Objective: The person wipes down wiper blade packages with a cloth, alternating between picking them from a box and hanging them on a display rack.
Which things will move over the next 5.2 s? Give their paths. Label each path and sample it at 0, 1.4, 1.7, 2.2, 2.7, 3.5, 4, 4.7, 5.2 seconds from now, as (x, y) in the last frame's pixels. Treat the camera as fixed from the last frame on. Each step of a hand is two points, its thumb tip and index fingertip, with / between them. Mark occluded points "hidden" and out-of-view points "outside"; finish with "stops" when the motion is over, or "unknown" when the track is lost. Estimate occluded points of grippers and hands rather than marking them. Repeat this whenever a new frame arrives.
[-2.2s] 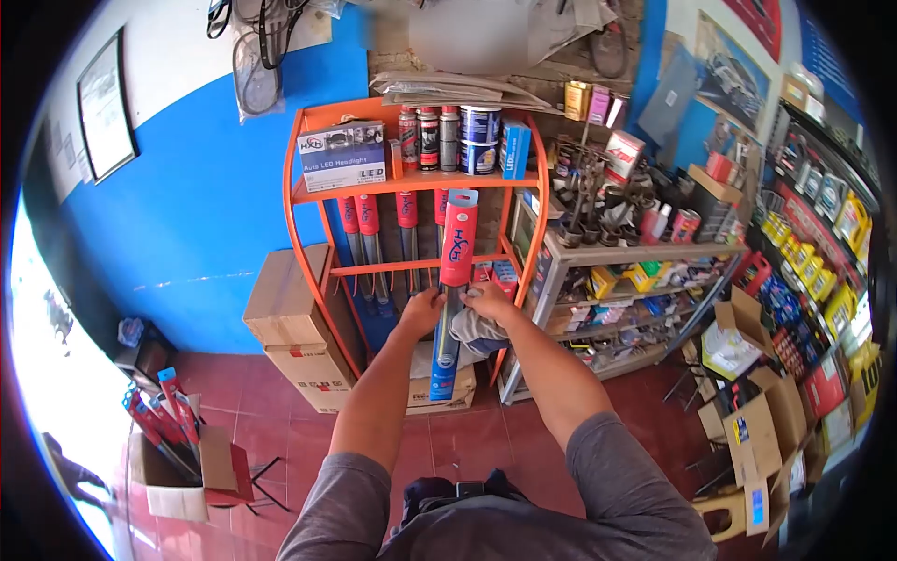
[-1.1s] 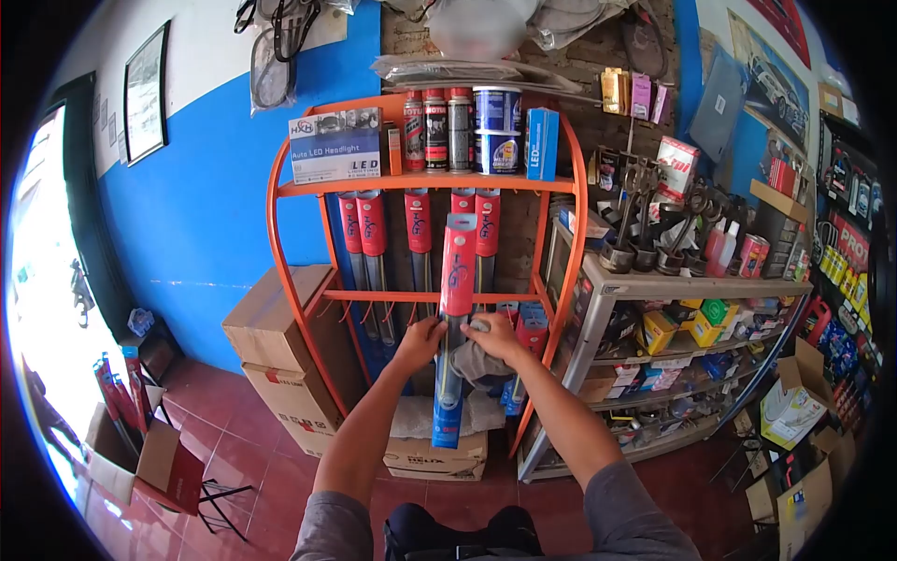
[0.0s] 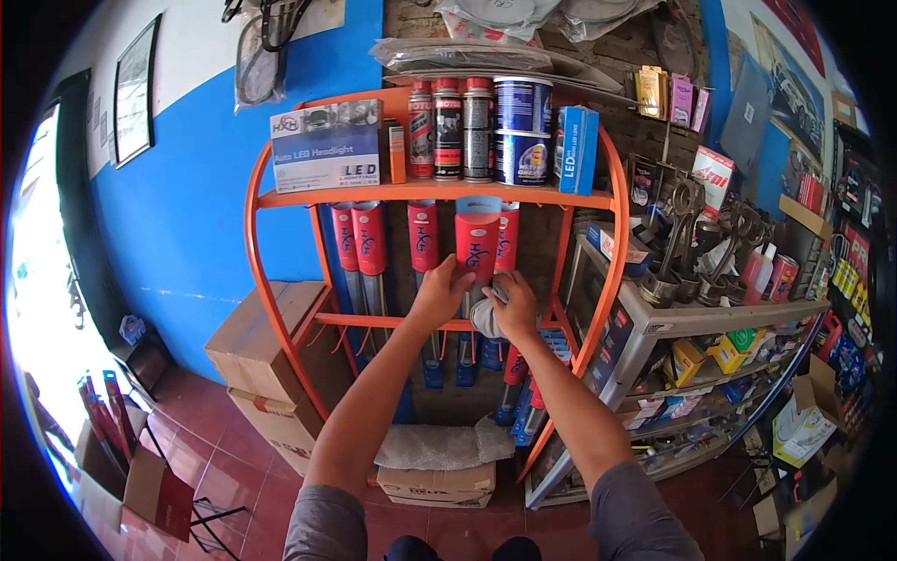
grey wiping cloth: (486, 316) (531, 298) (527, 307) (516, 316) (257, 398) hidden hidden (88, 463) (100, 476)
red and blue wiper blade package: (472, 292) (529, 267) (532, 267) (532, 263) (463, 261) hidden hidden hidden hidden
left hand: (476, 275)/(463, 273) (529, 262)/(522, 240) (530, 264)/(527, 241) (513, 294)/(510, 280) (218, 364)/(247, 382) unknown
right hand: (487, 291)/(494, 279) (535, 258)/(544, 251) (530, 268)/(538, 248) (519, 281)/(536, 273) (248, 339)/(254, 351) unknown

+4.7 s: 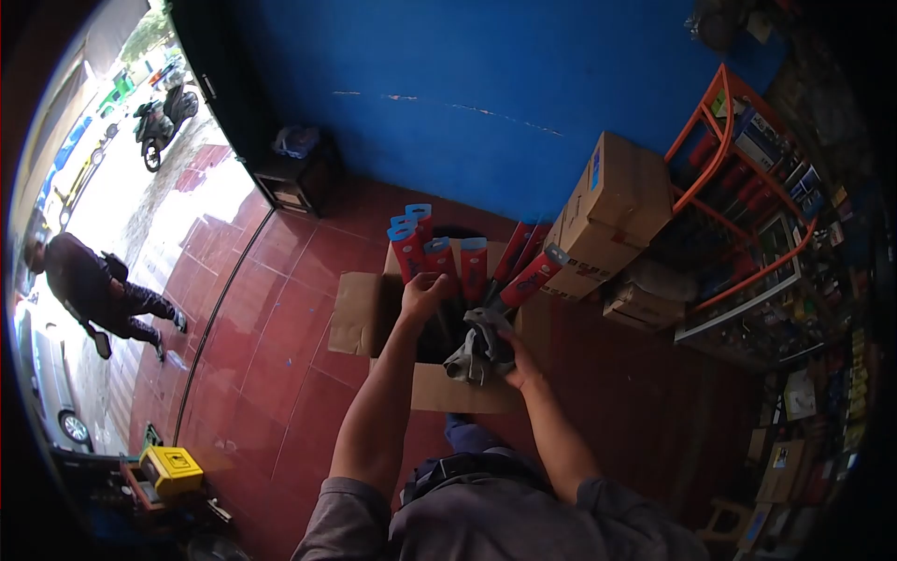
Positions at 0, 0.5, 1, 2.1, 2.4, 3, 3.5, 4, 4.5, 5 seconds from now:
grey wiping cloth: (479, 345) (496, 352) (489, 355) (605, 517) (691, 527) (744, 474) (636, 500) (582, 503) (697, 484) (720, 414)
red and blue wiper blade package: hidden (508, 276) (522, 216) (651, 508) (664, 514) (689, 507) (711, 449) (722, 441) (704, 447) (732, 378)
left hand: (444, 275)/(441, 277) (535, 252)/(527, 247) (533, 160)/(531, 149) (690, 494)/(690, 496) (698, 508)/(679, 512) (709, 501)/(696, 494) (758, 408)/(738, 414) (756, 410)/(738, 408) (731, 423)/(719, 416) (750, 357)/(739, 354)
right hand: (500, 332)/(489, 329) (501, 342)/(492, 342) (501, 345)/(493, 341) (577, 518)/(623, 525) (672, 528)/(708, 533) (751, 523)/(757, 506) (651, 493)/(641, 480) (610, 508)/(600, 498) (706, 481)/(728, 457) (738, 389)/(740, 382)

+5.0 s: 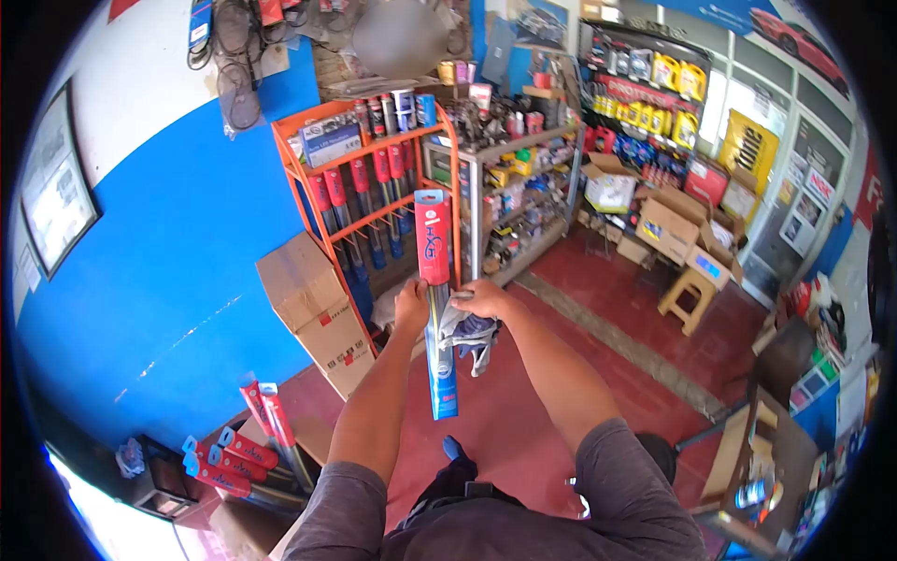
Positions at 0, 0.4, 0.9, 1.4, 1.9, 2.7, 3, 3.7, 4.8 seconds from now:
grey wiping cloth: (471, 332) (434, 246) (429, 200) (423, 214) (417, 219) (391, 180) (383, 202) (369, 206) (360, 219)
red and blue wiper blade package: (439, 306) (411, 236) (410, 199) (408, 214) (402, 220) (378, 172) (369, 194) (359, 201) hidden
left hand: (424, 280)/(421, 288) (399, 219)/(397, 227) (402, 188)/(398, 194) (401, 203)/(399, 207) (395, 210)/(394, 215) (372, 167)/(365, 166) (367, 191)/(361, 193) (354, 193)/(347, 196) (347, 216)/(342, 227)
right hand: (451, 304)/(458, 295) (418, 230)/(419, 224) (414, 189)/(412, 189) (410, 204)/(407, 203) (405, 210)/(403, 209) (385, 165)/(384, 159) (376, 188)/(374, 184) (364, 194)/(363, 191) (351, 201)/(354, 205)

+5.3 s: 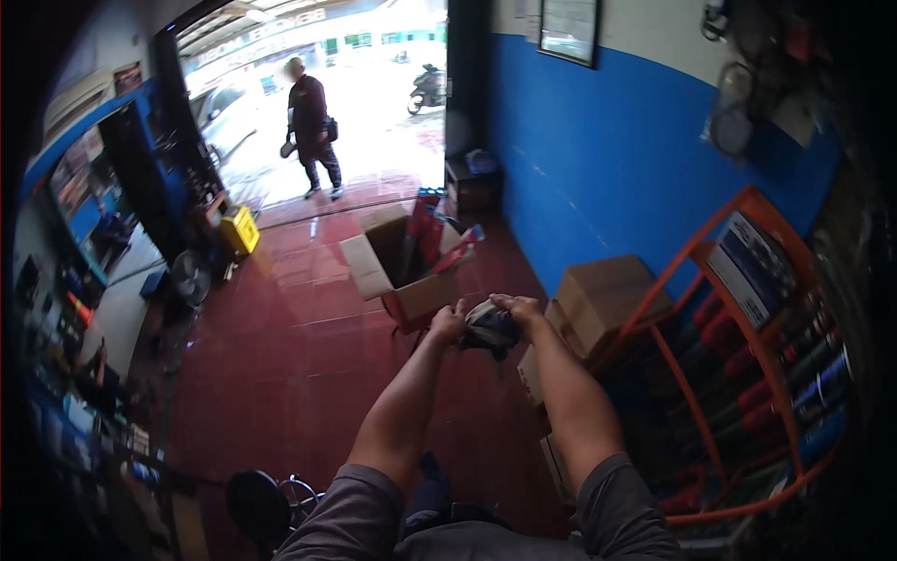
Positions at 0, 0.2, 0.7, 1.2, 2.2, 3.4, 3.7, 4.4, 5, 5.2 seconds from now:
grey wiping cloth: (489, 327) (420, 315) (339, 248) (378, 235) (383, 251) (336, 235) (326, 289) (302, 285) (312, 294) (322, 264)
red and blue wiper blade package: hidden hidden hidden hidden (421, 193) (380, 242) (378, 283) (328, 331) (329, 296) (375, 307)
left hand: (464, 298)/(457, 315) (382, 292)/(383, 310) (307, 252)/(308, 265) (347, 206)/(345, 215) (439, 175)/(443, 176) (381, 236)/(406, 247) (372, 277)/(384, 293) (335, 307)/(339, 337) (323, 286)/(334, 313) (379, 287)/(388, 313)
right hand: (494, 294)/(495, 299) (417, 282)/(426, 284) (340, 219)/(351, 227) (389, 213)/(394, 223) (397, 243)/(399, 253) (355, 219)/(368, 227) (342, 281)/(353, 292) (306, 283)/(303, 282) (305, 289)/(312, 305) (319, 261)/(324, 272)

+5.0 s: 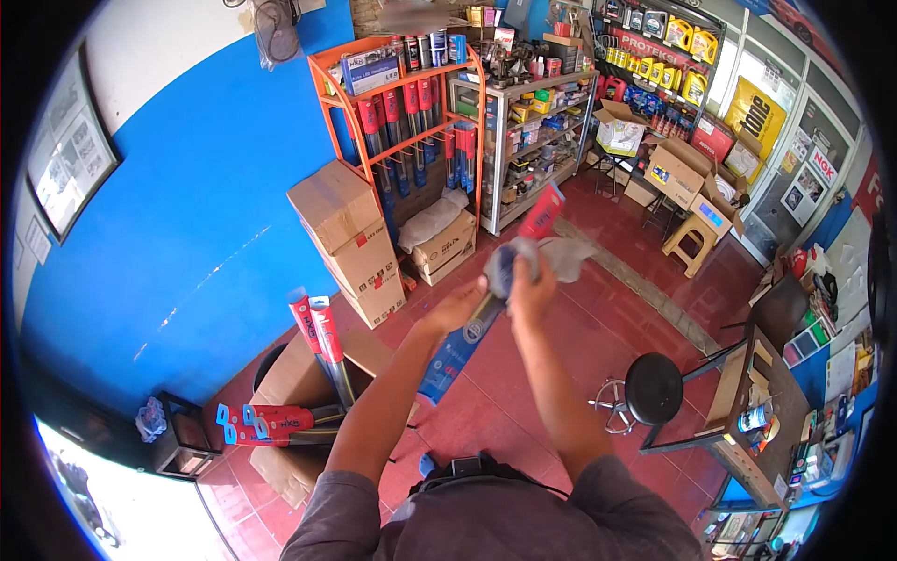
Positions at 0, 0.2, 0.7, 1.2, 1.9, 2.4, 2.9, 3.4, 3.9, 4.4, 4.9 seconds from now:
grey wiping cloth: (516, 265) (463, 333) (517, 241) (532, 218) (444, 347) (506, 268) (476, 198) (440, 148) (440, 141) (433, 159) (435, 160)
red and blue wiper blade package: (489, 302) (465, 264) (477, 293) (480, 272) (399, 200) (465, 218) (449, 173) (420, 137) (417, 135) (415, 155) (419, 156)
left hand: (492, 292)/(499, 290) (449, 257)/(459, 263) (462, 288)/(468, 281) (496, 286)/(479, 264) (421, 213)/(392, 205) (463, 222)/(443, 231) (445, 167)/(439, 179) (415, 129)/(413, 141) (413, 125)/(410, 132) (411, 147)/(407, 152) (415, 151)/(410, 151)
right hand: (522, 257)/(527, 246) (462, 335)/(471, 319) (531, 229)/(538, 220) (563, 184)/(538, 184) (466, 310)/(434, 322) (495, 245)/(492, 232) (452, 172)/(458, 172) (423, 135)/(426, 135) (420, 132)/(421, 133) (421, 152)/(421, 151) (425, 153)/(424, 153)

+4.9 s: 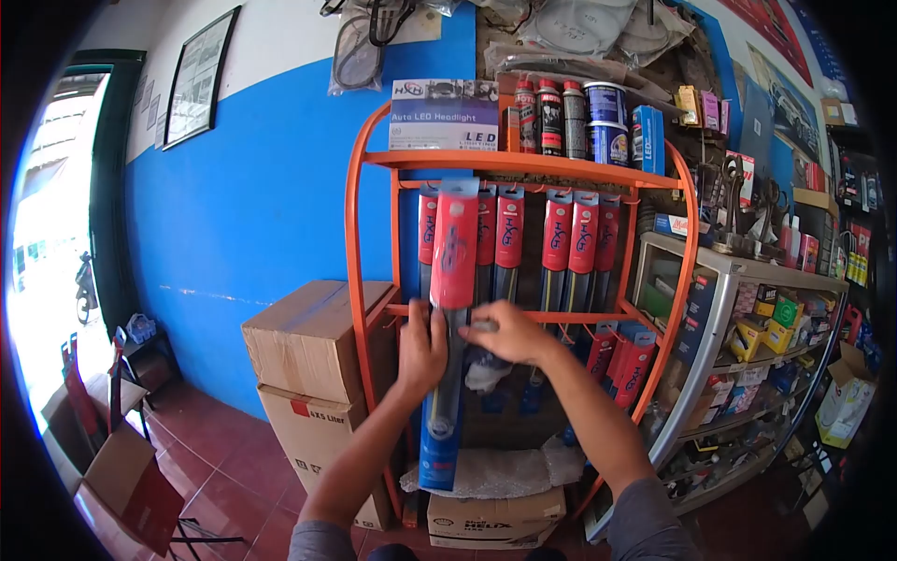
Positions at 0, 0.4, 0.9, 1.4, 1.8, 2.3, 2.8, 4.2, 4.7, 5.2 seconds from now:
grey wiping cloth: (485, 365) (524, 156) (503, 291) (503, 301) (499, 306) (511, 317) (424, 237) hidden (68, 446) (66, 440)
red and blue wiper blade package: (447, 334) (473, 123) (473, 265) (480, 277) (483, 281) (450, 280) hidden hidden hidden hidden
left hand: (438, 312)/(431, 309) (468, 80)/(446, 84) (475, 258)/(465, 255) (479, 266)/(468, 268) (482, 270)/(459, 273) (470, 294)/(456, 292) (406, 273)/(393, 273) unknown
right hand: (460, 333)/(471, 335) (493, 101)/(505, 96) (489, 265)/(497, 261) (491, 279)/(496, 275) (493, 281)/(502, 280) (512, 273)/(528, 280) (428, 206)/(434, 219) (48, 384)/(56, 398) (71, 424)/(82, 442) (69, 421)/(80, 438)

